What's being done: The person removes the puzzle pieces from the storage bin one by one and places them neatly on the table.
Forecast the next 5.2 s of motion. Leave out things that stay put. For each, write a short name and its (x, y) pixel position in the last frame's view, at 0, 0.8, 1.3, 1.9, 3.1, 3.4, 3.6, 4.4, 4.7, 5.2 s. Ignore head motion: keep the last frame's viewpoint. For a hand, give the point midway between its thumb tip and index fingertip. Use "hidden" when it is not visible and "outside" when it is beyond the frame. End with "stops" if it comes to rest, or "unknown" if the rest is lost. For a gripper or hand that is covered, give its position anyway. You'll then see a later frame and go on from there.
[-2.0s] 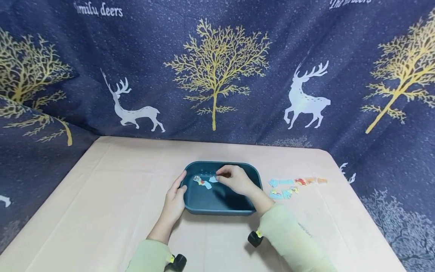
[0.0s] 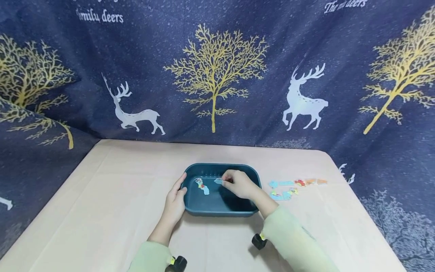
small light blue puzzle piece: (218, 181) (254, 174) (275, 179) (291, 182) (305, 193) (302, 196) stops
right hand: (222, 183) (254, 176) (274, 181) (288, 181) (309, 189) (306, 192) (305, 194) (309, 187) (301, 180) (275, 172)

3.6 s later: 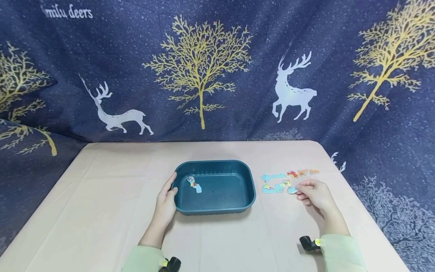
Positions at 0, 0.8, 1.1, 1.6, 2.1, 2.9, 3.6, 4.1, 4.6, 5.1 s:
long multicolored puzzle piece: (194, 184) (194, 184) (194, 184) (194, 184) (194, 184) (194, 184) (192, 190) (193, 188) (204, 185) (222, 180)
right hand: (298, 187) (301, 179) (292, 173) (266, 167) (235, 170) (197, 183) (198, 190) (200, 189) (211, 186) (230, 181)

